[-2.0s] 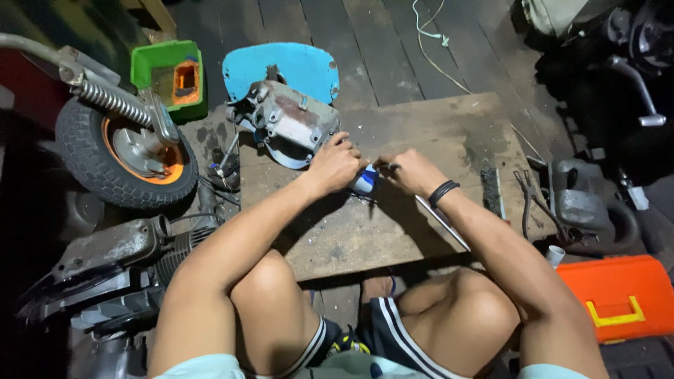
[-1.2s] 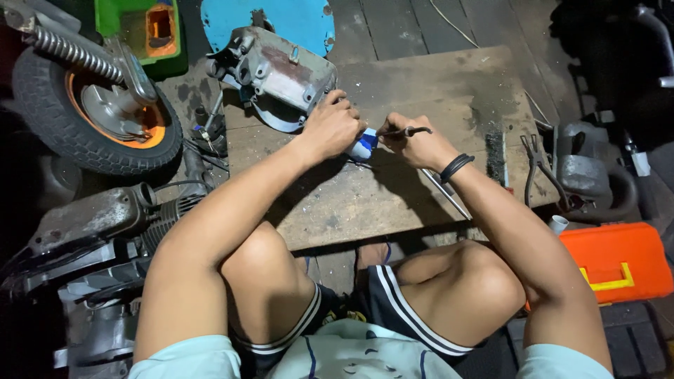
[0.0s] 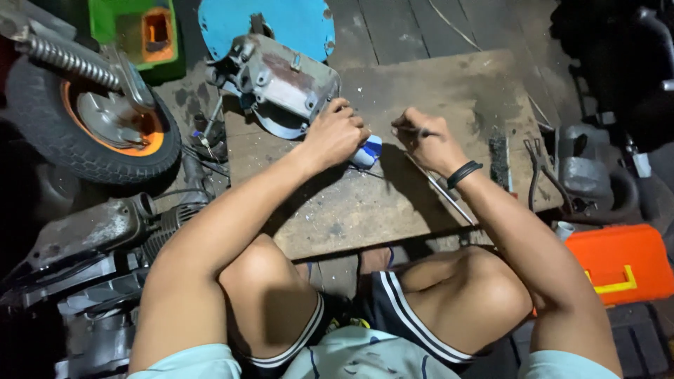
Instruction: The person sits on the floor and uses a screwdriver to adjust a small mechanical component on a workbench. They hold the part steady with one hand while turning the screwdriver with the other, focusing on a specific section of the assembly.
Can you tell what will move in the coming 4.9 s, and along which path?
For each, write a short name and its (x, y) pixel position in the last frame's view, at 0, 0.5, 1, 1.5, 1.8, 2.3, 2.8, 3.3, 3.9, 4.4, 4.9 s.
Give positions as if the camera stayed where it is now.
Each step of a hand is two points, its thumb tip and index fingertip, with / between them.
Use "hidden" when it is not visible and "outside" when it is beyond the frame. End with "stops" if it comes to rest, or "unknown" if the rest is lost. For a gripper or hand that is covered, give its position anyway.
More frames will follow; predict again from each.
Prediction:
dark metal hand tool: (417, 131) (414, 141) (417, 137) (413, 144) (406, 135) (419, 140) (409, 135) (403, 137) (395, 125) stops
right hand: (401, 141)/(399, 127) (394, 152)/(389, 143) (398, 146)/(393, 138) (391, 147)/(388, 141) (391, 146)/(386, 139) (394, 151)/(392, 142) (393, 150)/(388, 138) (392, 150)/(383, 139) (387, 144)/(385, 135) (391, 147)/(388, 138) (385, 144)/(391, 144)

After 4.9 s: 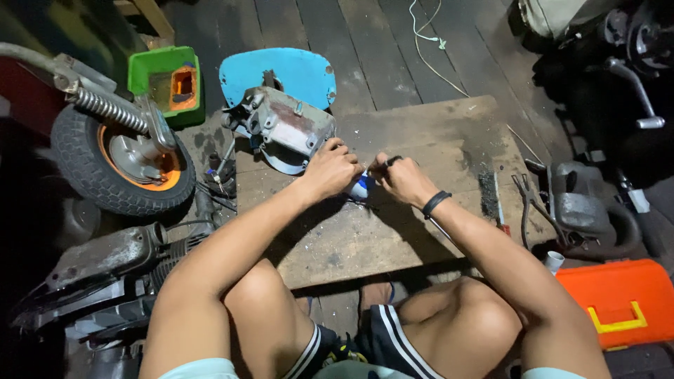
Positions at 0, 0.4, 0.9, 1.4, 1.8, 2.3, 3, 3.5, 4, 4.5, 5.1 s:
dark metal hand tool: (386, 163) (376, 162) (385, 167) (388, 167) (390, 162) (391, 163) (390, 162) (391, 162) (393, 174) (395, 184) (396, 170)
right hand: (378, 176)/(384, 176) (375, 175)/(383, 173) (381, 181)/(385, 178) (384, 181)/(381, 175) (383, 179)/(380, 171) (379, 176)/(379, 171) (383, 179)/(379, 169) (384, 182)/(379, 168) (377, 181)/(377, 176) (378, 179)/(379, 176) (378, 191)/(375, 168)

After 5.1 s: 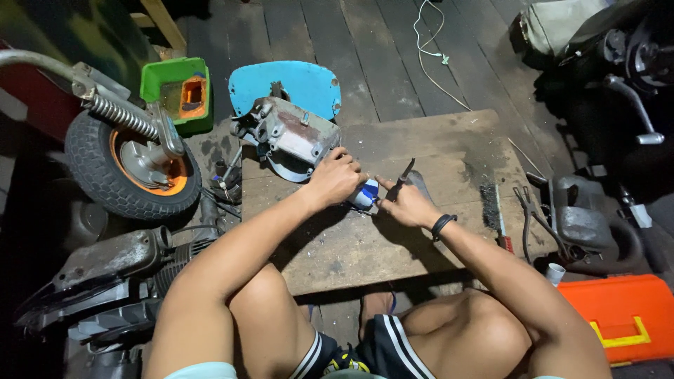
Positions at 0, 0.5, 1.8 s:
dark metal hand tool: (400, 181) (392, 192) (389, 187)
right hand: (382, 201)/(379, 178) (368, 212)/(374, 189) (383, 222)/(382, 202)

